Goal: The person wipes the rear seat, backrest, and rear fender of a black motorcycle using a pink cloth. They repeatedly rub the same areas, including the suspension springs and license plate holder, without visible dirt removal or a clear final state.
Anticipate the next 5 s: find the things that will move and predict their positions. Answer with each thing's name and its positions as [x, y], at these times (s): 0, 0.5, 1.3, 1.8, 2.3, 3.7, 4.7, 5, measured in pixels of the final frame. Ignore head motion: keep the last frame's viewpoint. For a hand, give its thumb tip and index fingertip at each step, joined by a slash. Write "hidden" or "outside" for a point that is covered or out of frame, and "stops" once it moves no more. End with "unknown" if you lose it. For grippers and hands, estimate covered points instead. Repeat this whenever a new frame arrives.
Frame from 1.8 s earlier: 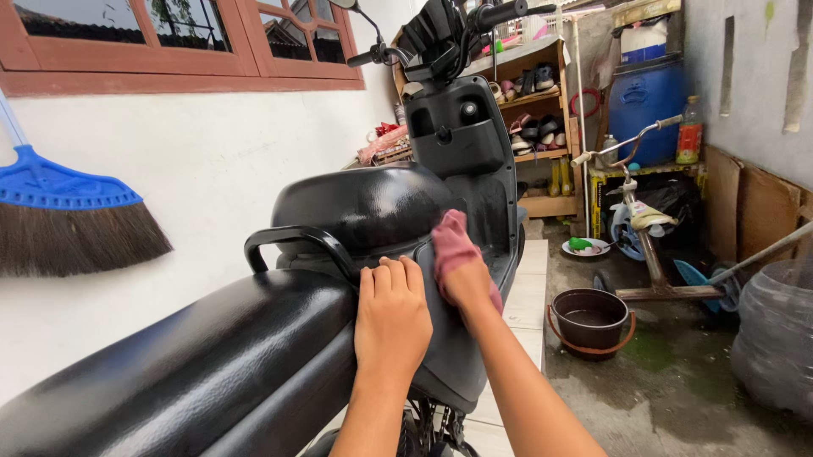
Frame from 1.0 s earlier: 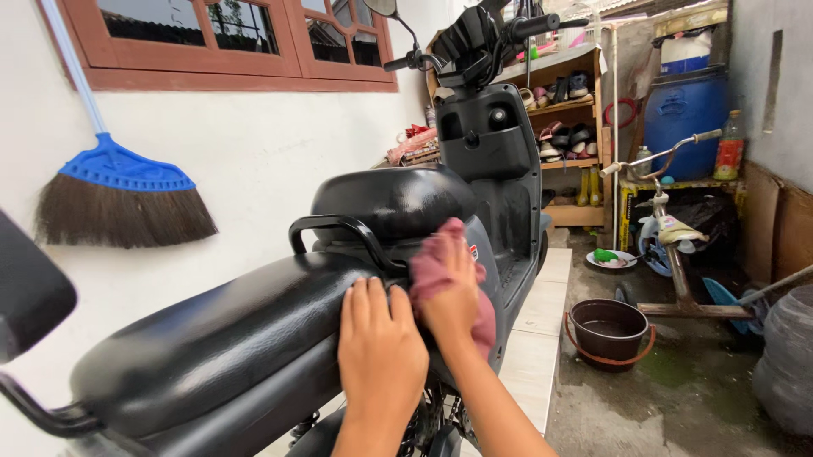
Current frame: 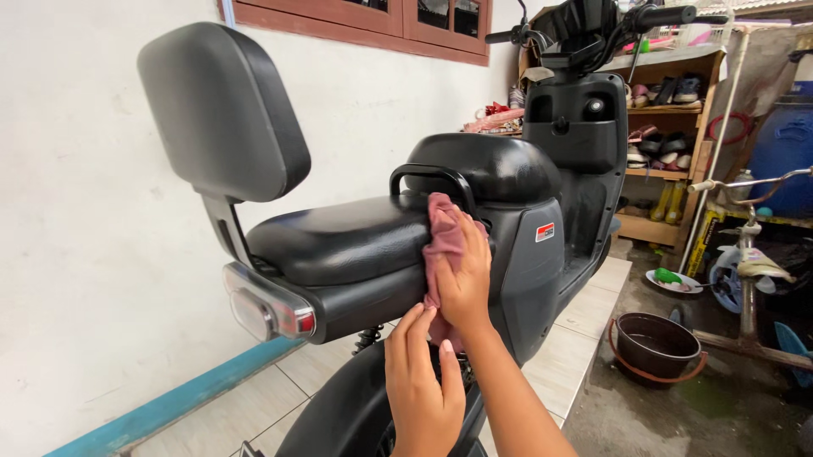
pink cloth: [446, 248] [437, 282] [423, 220] [507, 230] [503, 227] [510, 221] [439, 358] [463, 316]
left hand: [446, 345]/[431, 310] [430, 361]/[420, 336] [444, 274]/[432, 226] [503, 266]/[496, 221] [505, 267]/[498, 230] [511, 229]/[499, 194] [443, 377]/[428, 352] [480, 335]/[458, 308]
right hand: [444, 253]/[455, 214] [434, 276]/[438, 257] [446, 240]/[440, 226] [548, 190]/[532, 191] [545, 203]/[526, 198] [545, 206]/[527, 202] [497, 230]/[531, 205] [500, 234]/[531, 209]

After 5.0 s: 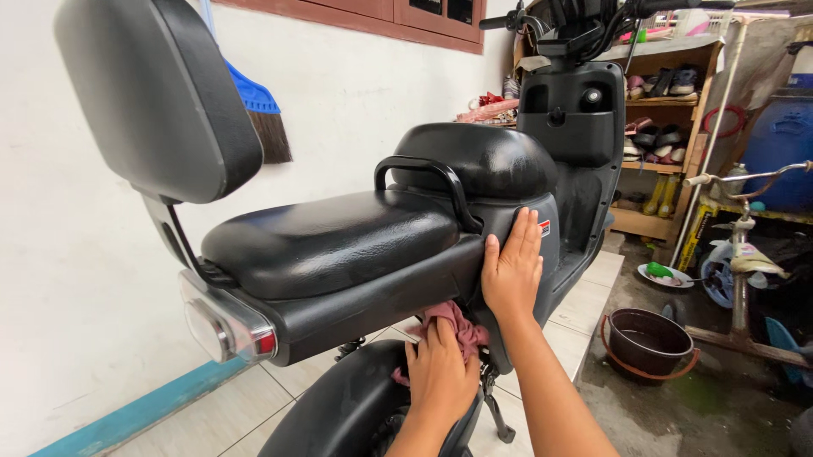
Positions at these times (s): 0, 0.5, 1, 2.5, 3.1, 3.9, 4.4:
pink cloth: [451, 330] [432, 402] [342, 379] [351, 382] [307, 435] [340, 405] [382, 400]
left hand: [470, 351]/[446, 321] [458, 401]/[436, 363] [375, 402]/[344, 361] [385, 372]/[350, 348] [354, 430]/[294, 406] [372, 415]/[355, 376] [400, 356]/[386, 340]
right hand: [492, 239]/[525, 211] [492, 238]/[525, 210] [488, 239]/[523, 210] [410, 369]/[406, 361] [414, 371]/[404, 361] [420, 365]/[457, 327] [418, 363]/[459, 326]

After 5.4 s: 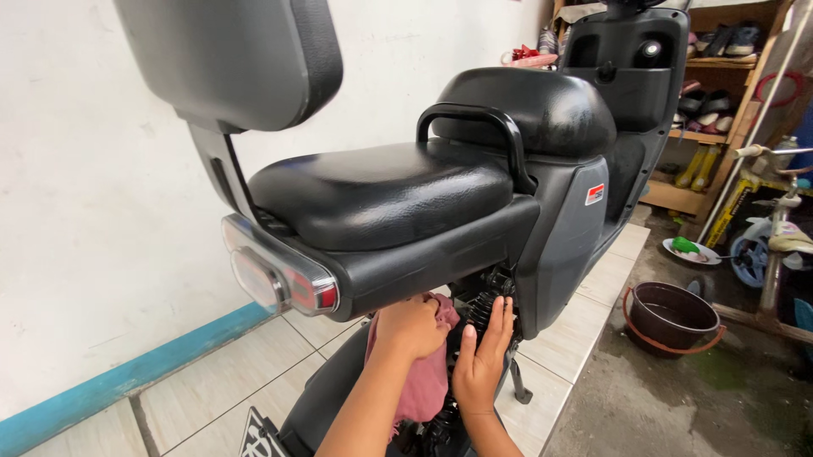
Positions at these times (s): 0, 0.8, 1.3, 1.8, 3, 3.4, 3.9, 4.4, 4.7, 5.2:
pink cloth: [419, 362] [368, 386] [368, 378] [391, 373] [391, 382] [390, 381] [385, 381] [393, 388] [398, 377] [379, 397]
left hand: [446, 326]/[429, 307] [359, 328]/[334, 348] [383, 314]/[363, 322] [439, 352]/[415, 305] [429, 384]/[417, 328] [434, 356]/[415, 311] [432, 360]/[424, 311] [444, 355]/[422, 313] [447, 339]/[425, 307] [425, 372]/[404, 329]
right hand: [471, 326]/[500, 298] [470, 331]/[500, 303] [468, 326]/[498, 299] [472, 327]/[501, 298] [462, 338]/[501, 300] [434, 369]/[430, 339] [445, 372]/[419, 330] [480, 322]/[470, 305] [471, 328]/[465, 321] [473, 327]/[463, 318]

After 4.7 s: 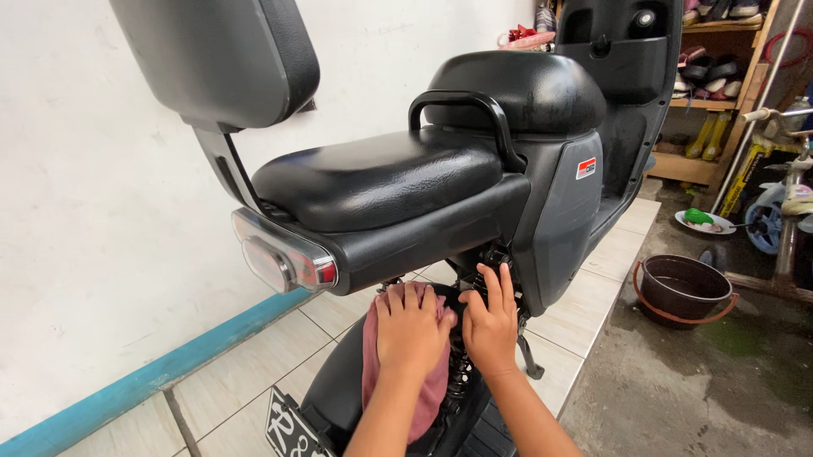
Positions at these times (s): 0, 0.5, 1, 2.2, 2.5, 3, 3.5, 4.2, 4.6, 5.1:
pink cloth: [405, 353] [387, 371] [394, 360] [397, 358] [414, 352] [524, 320] [464, 310] [475, 274] [467, 333] [479, 359]
left hand: [450, 315]/[427, 286] [430, 346]/[407, 307] [430, 354]/[432, 313] [427, 343]/[429, 309] [453, 328]/[447, 298] [484, 341]/[480, 293] [428, 333]/[417, 291] [431, 333]/[418, 300] [434, 334]/[428, 291] [439, 331]/[423, 299]
right hand: [471, 302]/[465, 296] [473, 301]/[463, 294] [472, 301]/[463, 294] [467, 307]/[460, 290] [473, 330]/[466, 310] [558, 294]/[532, 285] [458, 330]/[469, 295] [484, 285]/[490, 256] [470, 372]/[458, 335] [500, 358]/[485, 345]

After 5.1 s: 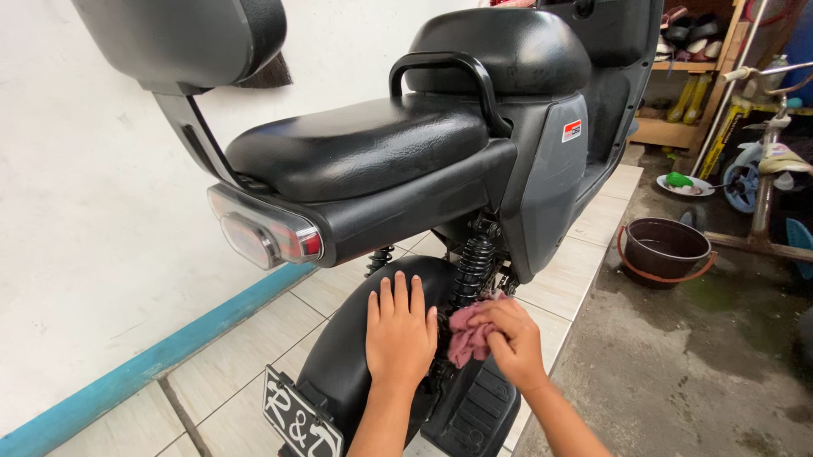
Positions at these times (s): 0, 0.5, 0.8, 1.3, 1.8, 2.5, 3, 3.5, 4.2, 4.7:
pink cloth: [473, 333] [478, 351] [458, 390] [466, 315] [457, 380] [444, 423] [481, 379] [441, 389] [443, 403] [442, 409]
left hand: [432, 308]/[415, 277] [418, 276]/[409, 270] [418, 278]/[410, 285] [432, 294]/[419, 275] [421, 302]/[408, 279] [420, 310]/[406, 276] [424, 312]/[406, 276] stops
right hand: [493, 330]/[478, 318] [479, 382]/[479, 353] [473, 409]/[470, 388] [456, 356]/[448, 324] [469, 407]/[465, 388] [457, 447]/[442, 439] [477, 393]/[473, 377] [441, 418]/[436, 399] [440, 433]/[430, 414] [443, 436]/[430, 417]

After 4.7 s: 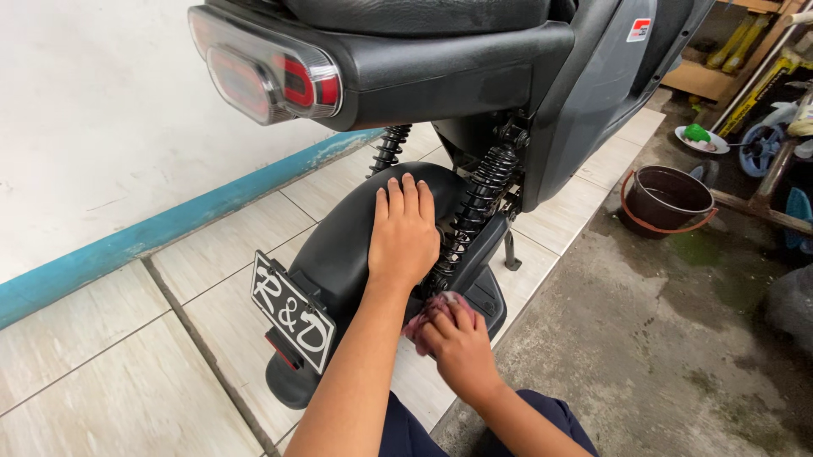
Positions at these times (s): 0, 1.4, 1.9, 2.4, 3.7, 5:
pink cloth: [436, 320] [433, 315] [441, 335] [437, 342] [503, 213] [501, 212]
left hand: [429, 225]/[418, 181] [429, 228]/[416, 182] [429, 224]/[419, 179] [430, 223]/[418, 179] [483, 214]/[460, 188] [487, 222]/[461, 192]
right hand: [433, 345]/[422, 326] [426, 345]/[415, 332] [437, 367]/[428, 358] [435, 369]/[425, 362] [489, 222]/[496, 205] [503, 218]/[500, 208]

